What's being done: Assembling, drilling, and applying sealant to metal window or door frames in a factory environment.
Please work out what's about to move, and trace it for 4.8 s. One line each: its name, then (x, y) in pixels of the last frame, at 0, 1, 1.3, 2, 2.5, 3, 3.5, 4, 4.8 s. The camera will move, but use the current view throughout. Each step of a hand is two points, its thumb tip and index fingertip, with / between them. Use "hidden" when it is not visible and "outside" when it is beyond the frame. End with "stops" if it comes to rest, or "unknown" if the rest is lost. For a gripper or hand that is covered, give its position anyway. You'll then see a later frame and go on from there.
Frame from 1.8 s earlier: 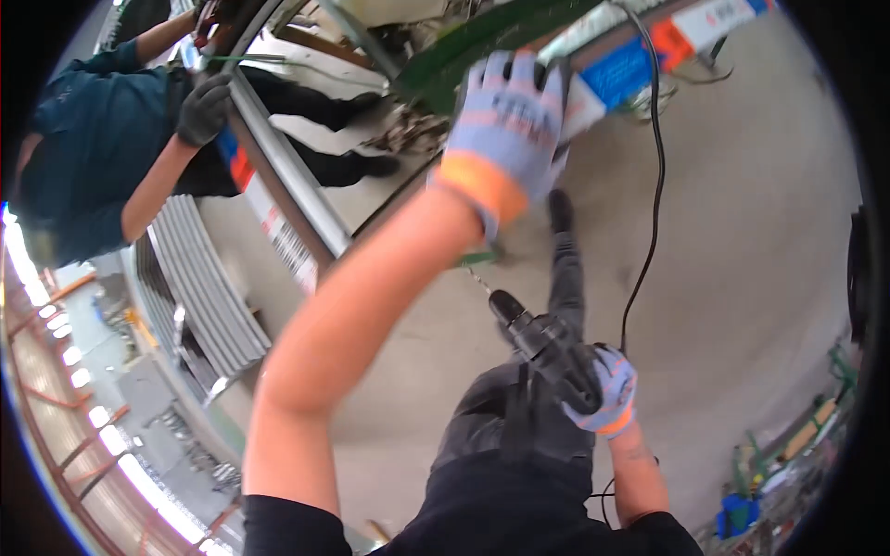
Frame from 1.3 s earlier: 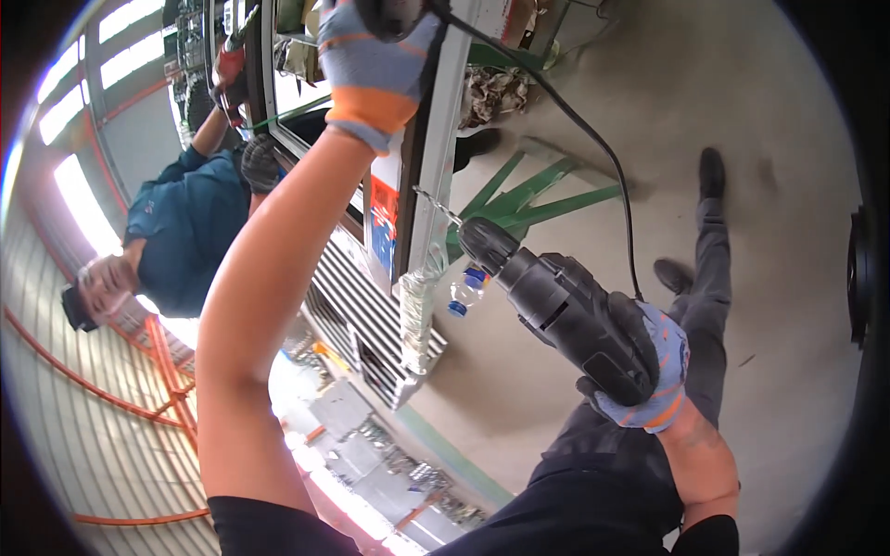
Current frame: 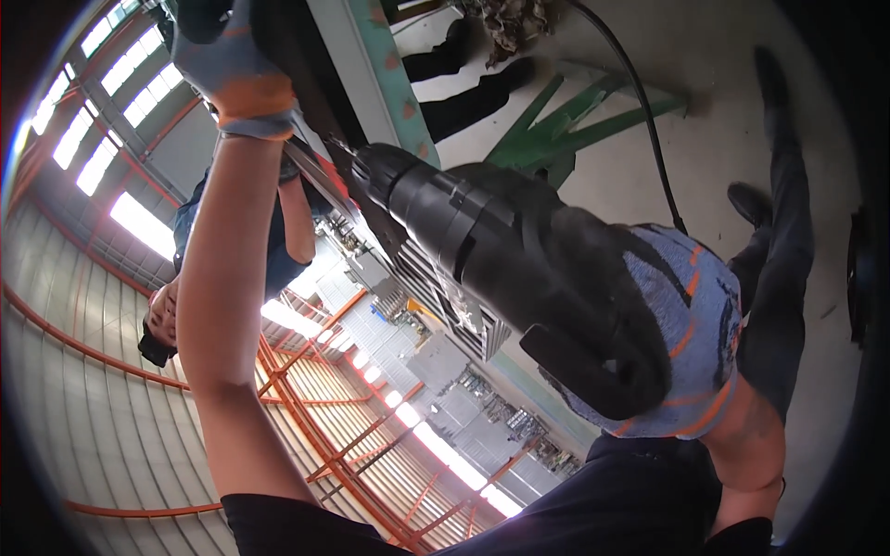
black corded electric drill: (521, 264) (476, 253) (475, 250) (489, 251) (478, 232) (452, 243) (477, 224) (474, 225) (706, 470)
right hand: (623, 393)/(603, 362) (553, 348)/(545, 273) (559, 339)/(544, 267) (571, 388)/(543, 276) (578, 374)/(528, 268) (585, 383)/(514, 289) (589, 349)/(516, 266) (594, 340)/(518, 273) unknown

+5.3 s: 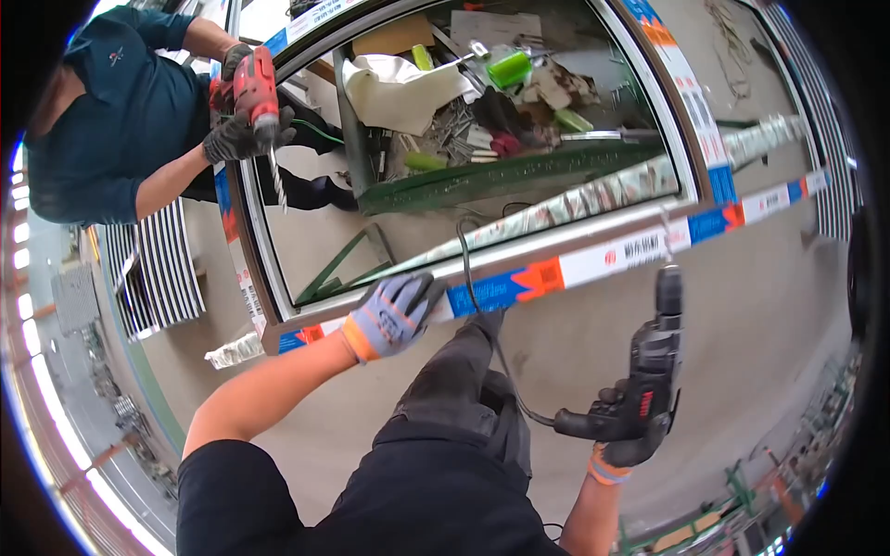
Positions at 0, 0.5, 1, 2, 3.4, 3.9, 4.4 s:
black corded electric drill: (651, 368) (705, 197) (709, 220) (610, 70) (598, 119) (590, 99) (605, 105)
left hand: (422, 325)/(440, 283) (524, 284)/(525, 261) (541, 277)/(539, 251) (551, 274)/(535, 240) (598, 260)/(587, 216) (616, 267)/(598, 218) (623, 285)/(597, 236)
right hand: (664, 416)/(646, 376) (719, 189)/(683, 174) (712, 203)/(677, 199) (606, 39)/(584, 40) (600, 85)/(587, 89) (638, 83)/(625, 88) (777, 162)/(775, 147)

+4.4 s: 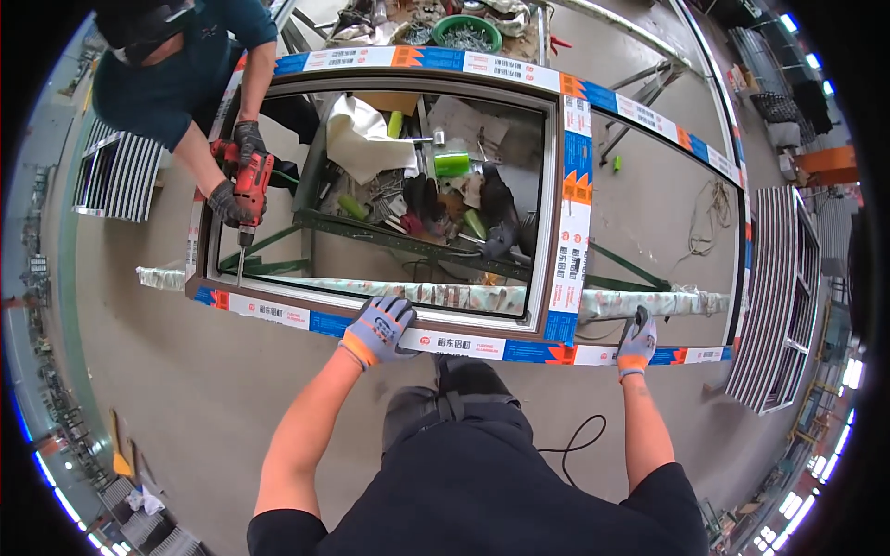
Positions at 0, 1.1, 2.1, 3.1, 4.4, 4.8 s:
left hand: (414, 353)/(410, 313) (424, 488)/(425, 489) (429, 473)/(431, 473) stops
right hand: (633, 318)/(641, 305) (633, 337)/(639, 340) stops

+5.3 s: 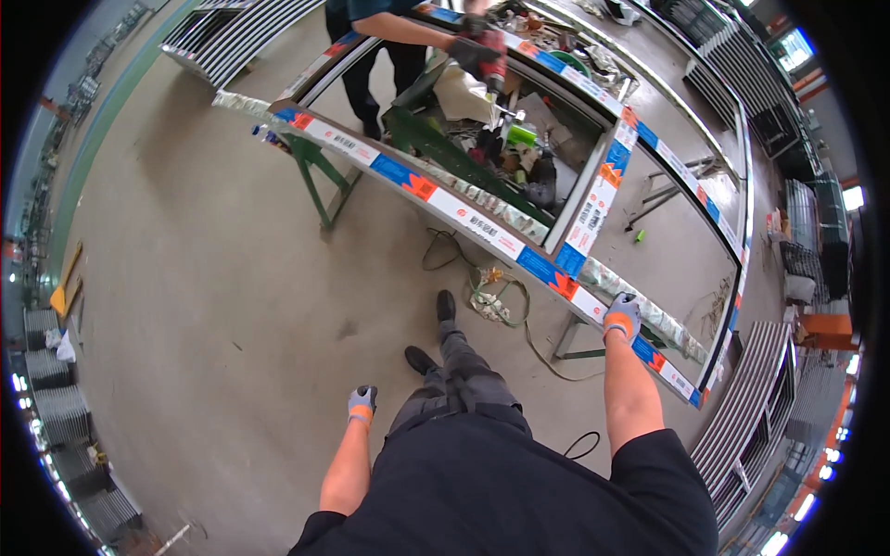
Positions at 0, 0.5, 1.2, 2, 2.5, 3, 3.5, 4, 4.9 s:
aluminium window frame with printed protective tape: (573, 111) (573, 111) (508, 137) (508, 121) (524, 104) (542, 75) stops
left hand: (373, 386)/(375, 388) (365, 390)/(367, 392) (417, 163)/(421, 146) (448, 147)/(442, 148) (538, 197)/(534, 185) (402, 250)/(394, 250) (295, 358)/(297, 359) (285, 389)/(289, 391) (266, 317)/(270, 319)
right hand: (625, 294)/(627, 306) (618, 291)/(620, 304) (619, 275)/(624, 272) (617, 265)/(617, 264) (620, 267)/(622, 265) (625, 279)/(629, 279) (440, 209)/(463, 177) (412, 206)/(428, 184) (422, 198)/(430, 167)

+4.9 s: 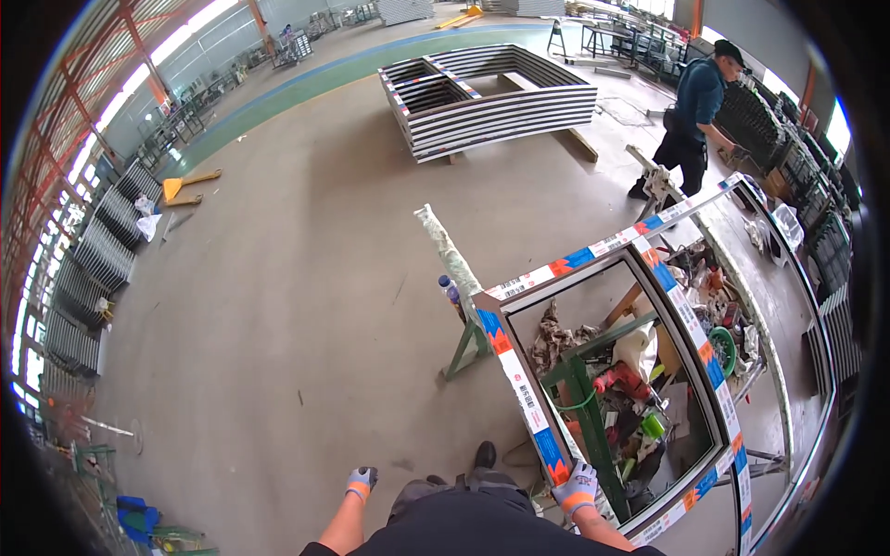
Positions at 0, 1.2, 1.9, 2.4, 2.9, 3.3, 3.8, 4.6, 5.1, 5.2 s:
aluminium window frame with printed protective tape: (695, 347) (695, 347) (652, 358) (600, 279) (514, 146) (459, 87) (434, 59) (412, 39) stops
left hand: (373, 467)/(375, 469) (365, 468)/(366, 470) (348, 487)/(349, 488) (293, 430)/(293, 434) (259, 292)/(258, 298) (274, 269)/(272, 275) (344, 85)/(349, 75) (364, 62)/(369, 60) (366, 52)/(370, 52) (367, 52)/(369, 52)
right hand: (557, 488)/(577, 465) (559, 475)/(580, 459) (557, 482)/(576, 465) (524, 444)/(545, 417) (444, 268)/(464, 249) (399, 168)/(414, 160) (382, 105)/(393, 100) (374, 68)/(381, 67) (371, 59)/(378, 58) (370, 60)/(377, 59)

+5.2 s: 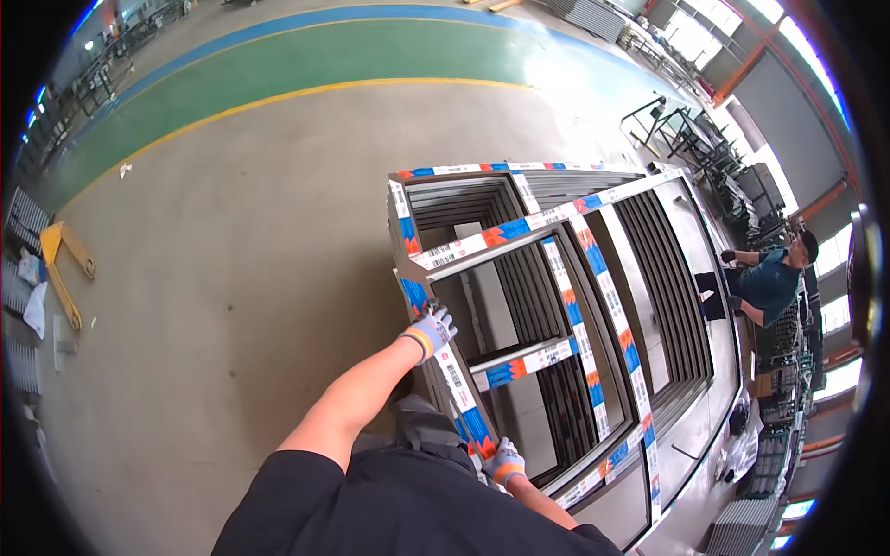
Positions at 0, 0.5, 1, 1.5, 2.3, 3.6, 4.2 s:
aluminium window frame with printed protective tape: (616, 334) (596, 296) (599, 310) (598, 328) (654, 459) hidden hidden
left hand: (439, 339)/(447, 330) (427, 290)/(437, 284) (433, 285)/(443, 279) (435, 286)/(445, 277) (490, 445)/(485, 436) outside outside
right hand: (480, 461)/(500, 446) (473, 410)/(490, 395) (475, 411)/(490, 394) (486, 405)/(494, 396) outside outside unknown

